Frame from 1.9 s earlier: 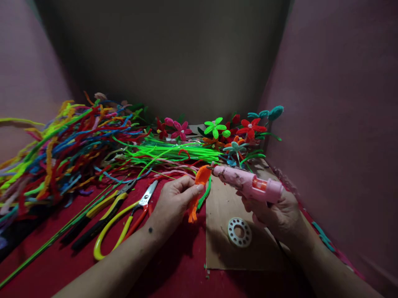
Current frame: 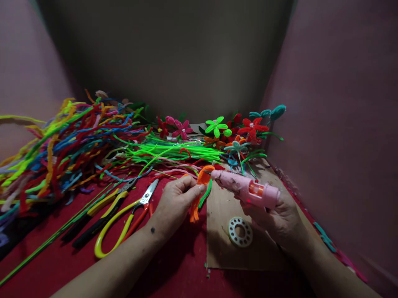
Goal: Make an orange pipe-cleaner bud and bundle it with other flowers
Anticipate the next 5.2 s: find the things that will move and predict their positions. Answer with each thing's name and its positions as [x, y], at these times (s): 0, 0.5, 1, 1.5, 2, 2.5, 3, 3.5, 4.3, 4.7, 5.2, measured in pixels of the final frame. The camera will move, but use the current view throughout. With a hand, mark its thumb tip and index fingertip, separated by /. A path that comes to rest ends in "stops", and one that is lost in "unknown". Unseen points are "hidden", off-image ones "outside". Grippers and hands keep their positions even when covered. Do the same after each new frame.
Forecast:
pink hot glue gun: [249, 189] [250, 189] [247, 190] [248, 190] [245, 192] [244, 194] [245, 193] [242, 192] [264, 187] [280, 202] [279, 199]
orange pipe-cleaner petal: [205, 176] [204, 176] [204, 175] [205, 175] [205, 175] [205, 174] [205, 175] [206, 175] [205, 174] [196, 165] [182, 157]
left hand: [206, 186]/[196, 197] [206, 186]/[195, 197] [206, 186]/[196, 197] [206, 187]/[196, 197] [205, 187]/[196, 197] [204, 185]/[197, 195] [205, 188]/[195, 197] [205, 185]/[197, 195] [206, 183]/[198, 193] [200, 177]/[195, 187] [190, 168]/[187, 174]
right hand: [245, 206]/[226, 178] [245, 205]/[227, 178] [243, 210]/[225, 182] [242, 208]/[227, 179] [242, 212]/[225, 184] [241, 214]/[226, 188] [241, 209]/[225, 181] [242, 211]/[222, 185] [253, 201]/[243, 178] [281, 211]/[282, 200] [281, 208]/[283, 201]

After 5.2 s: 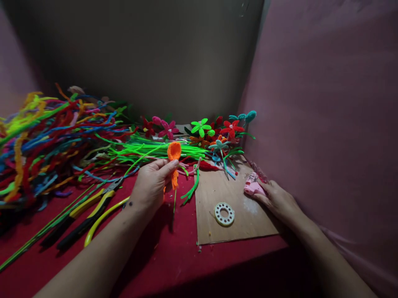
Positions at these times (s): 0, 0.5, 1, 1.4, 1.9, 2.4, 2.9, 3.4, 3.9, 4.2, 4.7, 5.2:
orange pipe-cleaner petal: [174, 152] [154, 140] [158, 146] [170, 150] [174, 152] [183, 154] [187, 159] [187, 161] [187, 162] [188, 162] stops
orange pipe-cleaner petal: hidden [171, 178] [175, 164] [186, 158] [197, 154] [196, 156] [194, 158] [193, 162] [192, 163] [193, 163] stops
left hand: [181, 162]/[178, 168] [162, 151]/[155, 159] [164, 155]/[162, 160] [178, 160]/[176, 164] [183, 163]/[182, 167] [186, 166]/[182, 172] [188, 171]/[186, 175] [190, 175]/[184, 178] [192, 177]/[186, 181] [189, 177]/[187, 181] [188, 176]/[192, 183] [191, 174]/[190, 181]
right hand: [255, 193]/[257, 188] [188, 181]/[182, 179] [181, 163]/[179, 164] [185, 167]/[183, 161] [192, 163]/[193, 156] [191, 164]/[188, 156] [194, 169]/[188, 157] [192, 171]/[186, 160] [191, 177]/[191, 171] [192, 179]/[194, 173] [191, 177]/[193, 171] [190, 179]/[191, 175]

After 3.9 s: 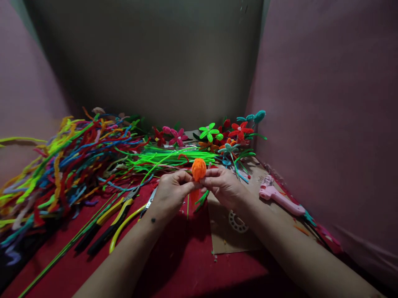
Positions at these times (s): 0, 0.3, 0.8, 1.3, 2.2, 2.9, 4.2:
orange pipe-cleaner petal: [197, 169] [197, 169] [198, 169] [200, 170] [198, 169] [198, 175] [200, 177]
left hand: [202, 184]/[197, 188] [200, 184]/[198, 188] [198, 183]/[203, 189] [201, 181]/[200, 188] [201, 183]/[197, 183] [201, 179]/[195, 168] [200, 184]/[193, 170]
right hand: [201, 184]/[200, 178] [202, 186]/[203, 179] [201, 184]/[202, 178] [200, 186]/[201, 181] [201, 182]/[201, 182] [207, 179]/[203, 178] [217, 177]/[207, 175]

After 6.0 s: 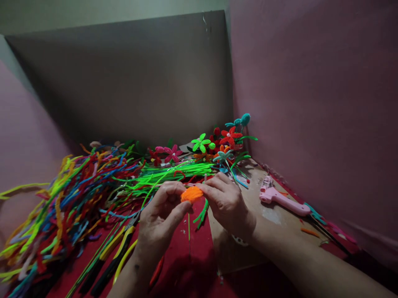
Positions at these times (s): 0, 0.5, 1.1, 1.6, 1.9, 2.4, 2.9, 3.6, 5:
orange pipe-cleaner petal: [192, 196] [191, 197] [190, 205] [191, 206] [189, 205] [190, 199] [194, 191] [201, 174] [183, 174]
orange pipe-cleaner petal: [192, 192] [191, 193] [189, 200] [190, 202] [188, 201] [191, 195] [195, 188] [204, 173] [185, 176]
left hand: [188, 203]/[186, 196] [184, 205]/[186, 200] [182, 210]/[183, 204] [181, 214]/[182, 206] [179, 212]/[181, 205] [184, 201]/[184, 201] [172, 174]/[176, 178] [193, 189]/[194, 188] [184, 189]/[176, 184]
right hand: [205, 190]/[194, 188] [203, 192]/[196, 186] [202, 193]/[199, 199] [205, 193]/[200, 192] [206, 193]/[201, 204] [202, 194]/[201, 202] [207, 194]/[202, 196] [206, 189]/[204, 172] [209, 182]/[212, 187]

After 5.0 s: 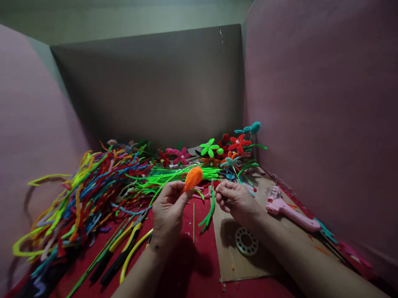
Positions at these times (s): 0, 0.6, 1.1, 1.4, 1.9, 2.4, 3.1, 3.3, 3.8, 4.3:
orange pipe-cleaner petal: [193, 177] [197, 182] [182, 172] [179, 172] [186, 175] [182, 174] [196, 179] [208, 185] [215, 182] [214, 183]
orange pipe-cleaner petal: [195, 179] [199, 184] [185, 172] [181, 172] [188, 175] [185, 174] [199, 179] [211, 186] [218, 182] [217, 184]
left hand: [194, 191]/[186, 186] [193, 194]/[188, 190] [185, 183]/[184, 183] [183, 185]/[186, 184] [186, 183]/[193, 187] [189, 185]/[191, 189] [195, 189]/[206, 196] [204, 193]/[214, 208] [212, 199]/[214, 205] [216, 204]/[215, 204]
right hand: [218, 186]/[220, 192] [224, 180]/[229, 189] [229, 176]/[232, 192] [223, 183]/[227, 189] [222, 181]/[225, 191] [229, 178]/[231, 194] [214, 195]/[208, 193] [211, 200]/[211, 206] [214, 197]/[213, 197] [212, 198]/[211, 199]

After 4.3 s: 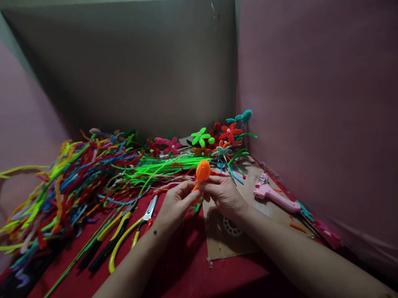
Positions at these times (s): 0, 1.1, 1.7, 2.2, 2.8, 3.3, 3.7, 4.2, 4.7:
orange pipe-cleaner petal: [202, 171] [195, 178] [192, 181] [188, 188] [190, 184] [208, 157] [211, 163] stops
orange pipe-cleaner petal: [205, 172] [198, 178] [195, 180] [190, 185] [192, 182] [211, 157] [214, 163] stops
short thin green wire stem: [184, 212] [184, 212] [184, 212] [184, 212] [184, 212] [184, 212] [188, 197] [186, 188] [181, 190]
left hand: [204, 191]/[203, 191] [194, 189]/[196, 189] [195, 192]/[193, 179] [194, 195]/[192, 185] [198, 194]/[189, 179] [176, 185]/[174, 194] [185, 199]/[180, 207] [196, 195]/[195, 198] [197, 205]/[202, 203]
right hand: [200, 185]/[198, 187] [197, 187]/[190, 191] [199, 190]/[194, 196] [202, 190]/[191, 183] [200, 193]/[191, 198] [209, 168]/[208, 171] [212, 174]/[210, 175] [212, 176]/[209, 174] [213, 178]/[208, 174]

